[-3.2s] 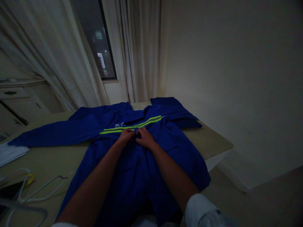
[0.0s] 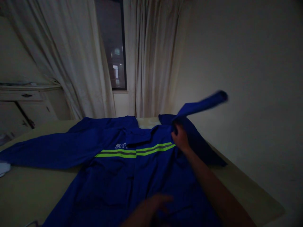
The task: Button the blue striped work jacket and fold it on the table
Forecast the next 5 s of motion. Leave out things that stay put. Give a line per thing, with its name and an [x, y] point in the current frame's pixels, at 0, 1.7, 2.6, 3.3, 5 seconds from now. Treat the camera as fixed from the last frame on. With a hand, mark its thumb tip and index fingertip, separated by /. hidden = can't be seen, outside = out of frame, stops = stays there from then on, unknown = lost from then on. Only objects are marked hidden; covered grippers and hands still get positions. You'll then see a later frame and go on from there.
blue striped work jacket: [135, 177] [136, 177] [138, 172] [136, 170] [131, 173]
right hand: [176, 132]/[175, 123] [169, 143]/[168, 144] [160, 134]/[158, 133] [156, 137]/[155, 130] [159, 118]/[162, 113]

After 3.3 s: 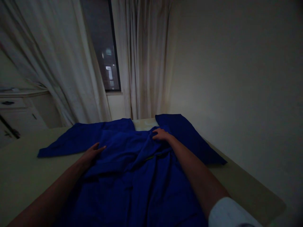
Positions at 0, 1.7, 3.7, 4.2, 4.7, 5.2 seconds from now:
blue striped work jacket: [135, 177] [130, 180] [124, 168] [124, 172] outside [204, 204]
left hand: [108, 146]/[104, 143] [90, 142]/[89, 139] [57, 171]/[32, 161] [76, 181]/[75, 186] outside outside/[129, 218]
right hand: [153, 139]/[152, 131] [156, 119]/[158, 114] [180, 131]/[180, 134] [175, 166]/[177, 159] outside/[212, 216] [239, 144]/[229, 131]

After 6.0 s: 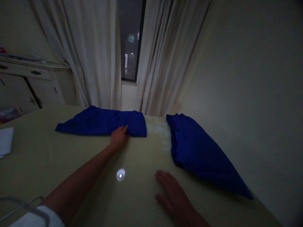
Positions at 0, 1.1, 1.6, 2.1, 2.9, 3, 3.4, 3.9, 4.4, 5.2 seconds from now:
blue striped work jacket: [104, 122] outside [138, 208] [137, 174] [143, 176] [142, 177] [147, 176] [158, 193] [128, 176] [118, 173]
left hand: [128, 135]/[127, 129] [84, 155]/[91, 159] [111, 150]/[107, 150] unknown
right hand: [159, 192]/[157, 172] [225, 205]/[206, 179] [163, 163]/[168, 145] [169, 126]/[169, 117] [160, 153]/[158, 150] [159, 153]/[158, 150] [156, 156]/[160, 146] [253, 163]/[268, 163] [141, 139]/[143, 132] [140, 135]/[136, 131]

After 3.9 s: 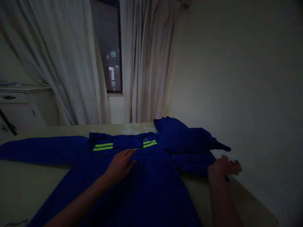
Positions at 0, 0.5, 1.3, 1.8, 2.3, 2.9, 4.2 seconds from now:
left hand: [135, 161]/[137, 152] [122, 163]/[122, 156] [122, 163]/[122, 156] [117, 162]/[122, 157] [124, 165]/[124, 157] [121, 157]/[124, 155] [128, 142]/[127, 140]
right hand: [221, 148]/[232, 146] [129, 147]/[130, 141] [128, 144]/[124, 141] [127, 150]/[119, 148] [141, 148]/[139, 150] [127, 159]/[131, 156] [128, 157]/[129, 157]

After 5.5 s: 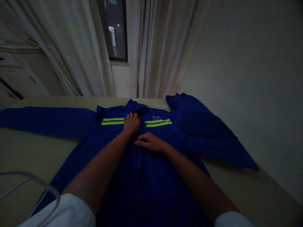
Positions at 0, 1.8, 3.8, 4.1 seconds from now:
blue striped work jacket: [138, 163] [140, 165] [138, 171] [141, 170]

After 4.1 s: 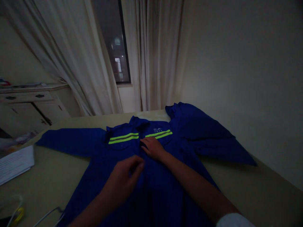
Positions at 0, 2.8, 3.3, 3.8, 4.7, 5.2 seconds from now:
blue striped work jacket: [146, 173] [140, 172] [143, 168] [147, 166] [145, 172] [143, 170]
right hand: [141, 148]/[140, 141] [146, 137]/[147, 131] [167, 127]/[170, 121] [208, 117]/[218, 113] [143, 153]/[135, 153] [167, 128]/[171, 126]

